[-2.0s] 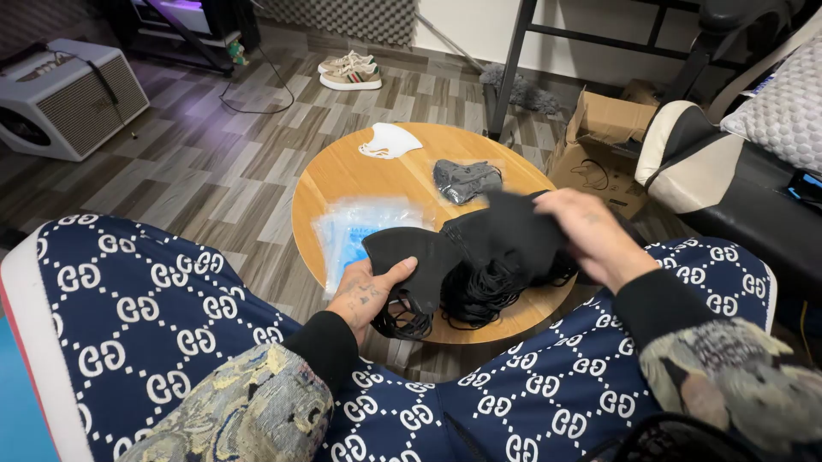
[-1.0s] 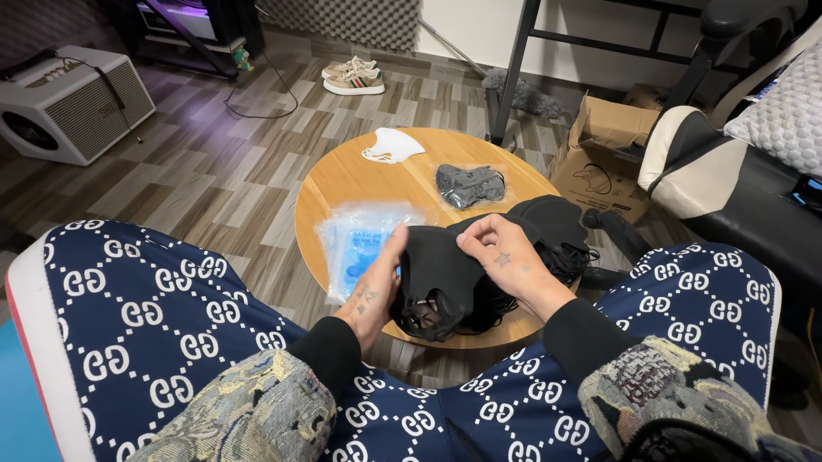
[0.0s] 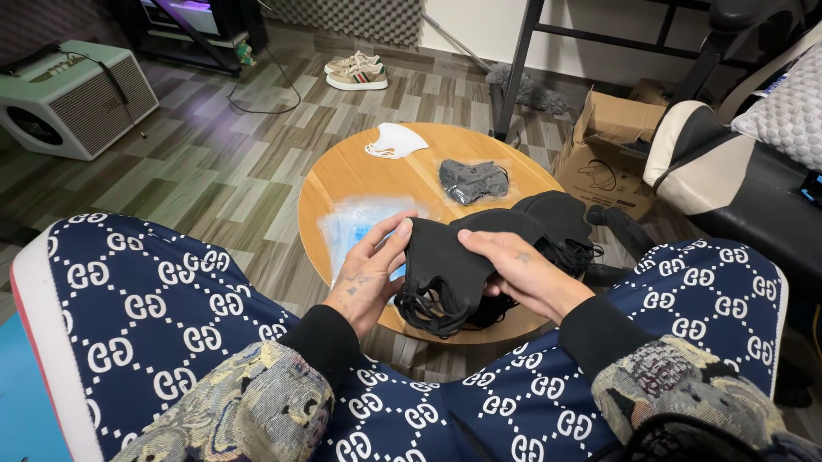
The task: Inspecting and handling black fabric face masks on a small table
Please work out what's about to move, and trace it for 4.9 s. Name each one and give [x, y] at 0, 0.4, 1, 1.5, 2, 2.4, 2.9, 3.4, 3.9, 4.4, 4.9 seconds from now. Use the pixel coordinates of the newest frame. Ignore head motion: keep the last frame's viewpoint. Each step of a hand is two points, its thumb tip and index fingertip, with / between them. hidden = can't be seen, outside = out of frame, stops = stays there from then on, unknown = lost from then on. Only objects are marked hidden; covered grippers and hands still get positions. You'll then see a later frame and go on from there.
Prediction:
stack of black face masks: [443, 272] [449, 271] [480, 252] [480, 256] [479, 257] [482, 257] [479, 253] [476, 228] [463, 224] [445, 252] [437, 280]
clear plastic bag: [362, 234] [362, 234] [380, 249] [378, 251] [380, 238] [383, 235] [384, 238] [385, 237] [389, 246] [420, 255] [434, 270]
left hand: [411, 223]/[417, 212] [427, 253]/[417, 239] [370, 238]/[347, 237] [350, 271]/[327, 263] [353, 248]/[345, 229] [382, 231]/[368, 235] [384, 228]/[376, 221] [384, 220]/[375, 223] [412, 239]/[401, 237] [435, 239]/[428, 235] [443, 226]/[435, 203]
right hand: [461, 236]/[450, 251] [450, 224]/[456, 222] [474, 223]/[501, 226] [483, 235]/[483, 239] [483, 240]/[485, 243] [483, 240]/[484, 243] [481, 236]/[480, 234] [476, 213]/[483, 204] [464, 213]/[469, 197] [439, 251]/[457, 249] [452, 266]/[459, 264]

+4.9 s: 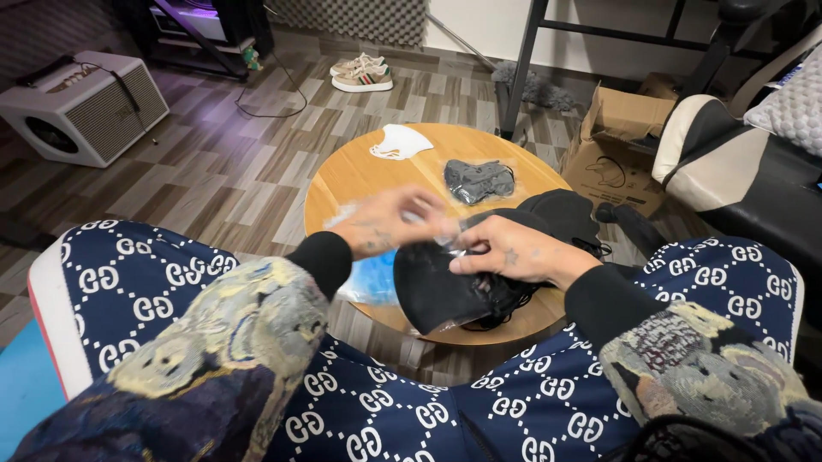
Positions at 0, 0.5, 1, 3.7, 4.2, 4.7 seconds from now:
stack of black face masks: [443, 282] [443, 246] [431, 232] hidden hidden hidden
clear plastic bag: [439, 273] [440, 248] [428, 228] hidden hidden hidden
left hand: [448, 229]/[440, 205] [430, 242]/[421, 244] [424, 214]/[413, 216] [377, 225]/[379, 226] stops
right hand: [458, 269]/[465, 266] [457, 244]/[454, 239] [496, 213]/[482, 217] unknown

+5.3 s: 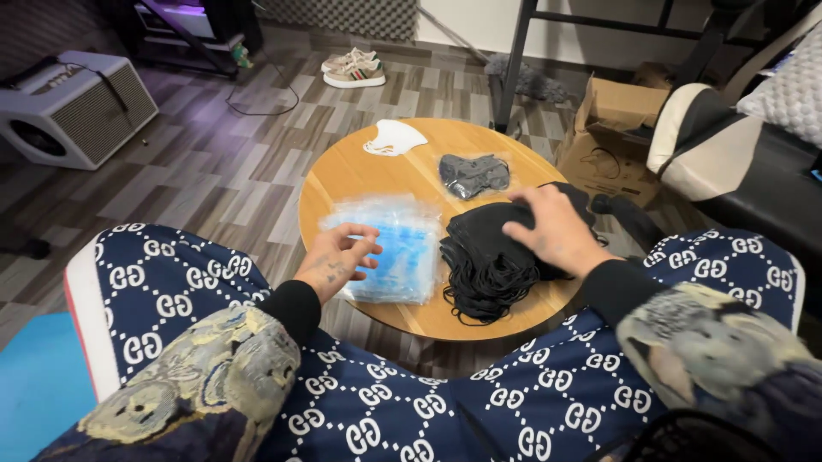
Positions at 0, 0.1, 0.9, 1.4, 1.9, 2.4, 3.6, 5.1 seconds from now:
stack of black face masks: hidden hidden [493, 235] [514, 221] [433, 253] [416, 260] [413, 261] [429, 267]
black face mask: hidden hidden hidden hidden hidden [493, 230] [461, 272] hidden
left hand: [375, 236]/[377, 233] [375, 237]/[379, 234] [383, 237]/[387, 235] [412, 219]/[413, 219] [426, 225]/[428, 242] [411, 237]/[415, 249] [410, 235]/[420, 250] [422, 249]/[424, 262]
right hand: [510, 227]/[513, 197] [500, 239]/[504, 205] [515, 226]/[527, 203] [533, 193]/[533, 184] [478, 221]/[476, 209] [513, 244]/[522, 206] [492, 237]/[484, 235] [473, 229]/[468, 228]

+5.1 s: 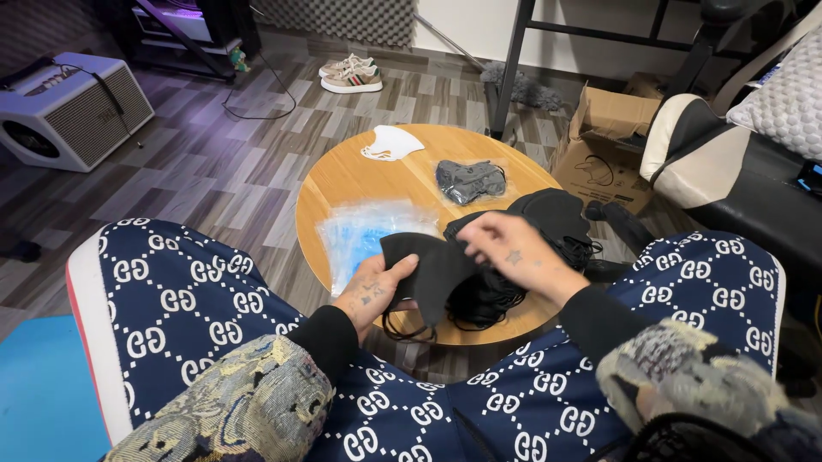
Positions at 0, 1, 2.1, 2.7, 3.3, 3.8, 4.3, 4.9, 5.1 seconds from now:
black face mask: hidden [494, 233] [535, 220] [431, 272] [429, 264] hidden hidden hidden hidden
left hand: [420, 252]/[421, 265] [409, 258]/[415, 268] [408, 251]/[415, 260] [416, 246]/[424, 260] [400, 219]/[430, 248] [410, 233]/[420, 248] [400, 226]/[408, 220] [431, 250]/[434, 269] [411, 251]/[407, 268]
right hand: [470, 233]/[465, 232] [527, 229]/[531, 211] [570, 204]/[567, 201] [468, 253]/[467, 250] [458, 244]/[463, 244] [456, 236]/[446, 240] [462, 242]/[447, 255] [446, 230]/[439, 235] [463, 226]/[460, 226]

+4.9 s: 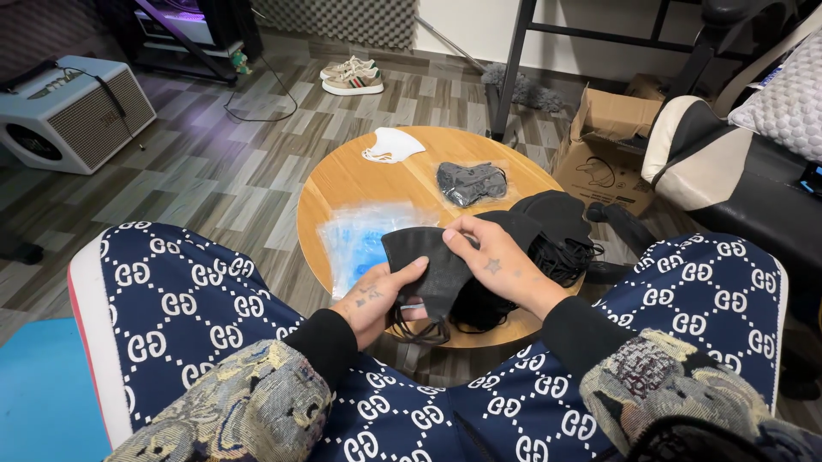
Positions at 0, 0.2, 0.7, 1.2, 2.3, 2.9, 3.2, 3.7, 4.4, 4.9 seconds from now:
stack of black face masks: [428, 269] [416, 268] [410, 268] [411, 267] [421, 272] [432, 272] [439, 269] [434, 267] [408, 267] [408, 267]
black face mask: hidden hidden [490, 237] [493, 236] [427, 268] hidden hidden hidden hidden hidden
left hand: [432, 252]/[435, 272] [412, 254]/[409, 271] [407, 256]/[405, 269] [406, 257]/[405, 270] [434, 253]/[436, 276] [423, 234]/[427, 262] [395, 227]/[405, 222] [413, 226]/[430, 240] [406, 256]/[400, 267] [404, 257]/[399, 267]
right hand: [447, 233]/[441, 237] [464, 228]/[462, 228] [501, 251]/[513, 216] [516, 225]/[525, 217] [445, 248]/[450, 241] [453, 238]/[448, 240] [462, 239]/[446, 246] [455, 235]/[443, 244] [504, 244]/[512, 215] [508, 244]/[526, 212]

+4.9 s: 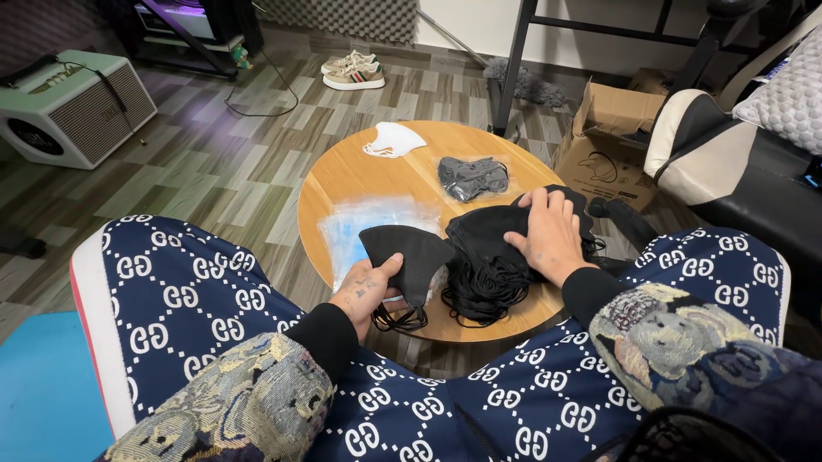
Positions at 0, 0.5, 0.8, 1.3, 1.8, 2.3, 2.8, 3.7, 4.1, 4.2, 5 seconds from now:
stack of black face masks: [407, 262] [407, 259] [412, 254] [410, 257] [424, 264] [433, 265] [437, 266] [410, 264] stops
black face mask: [489, 232] [497, 227] [515, 219] [444, 268] [431, 258] hidden hidden hidden hidden hidden hidden
left hand: [404, 251]/[399, 262] [405, 249]/[400, 260] [411, 245]/[410, 258] [419, 243]/[424, 262] [429, 243]/[438, 272] [426, 239]/[435, 265] [398, 225]/[410, 217] [404, 251]/[405, 265] stops
right hand: [508, 239]/[526, 207] [525, 213]/[528, 206] [541, 196]/[538, 190] [463, 238]/[456, 238] [453, 236]/[457, 230] [451, 232]/[449, 234] [455, 238]/[442, 252] [499, 226]/[500, 210] [505, 243]/[517, 208] [506, 243]/[519, 208] [533, 213]/[532, 204]

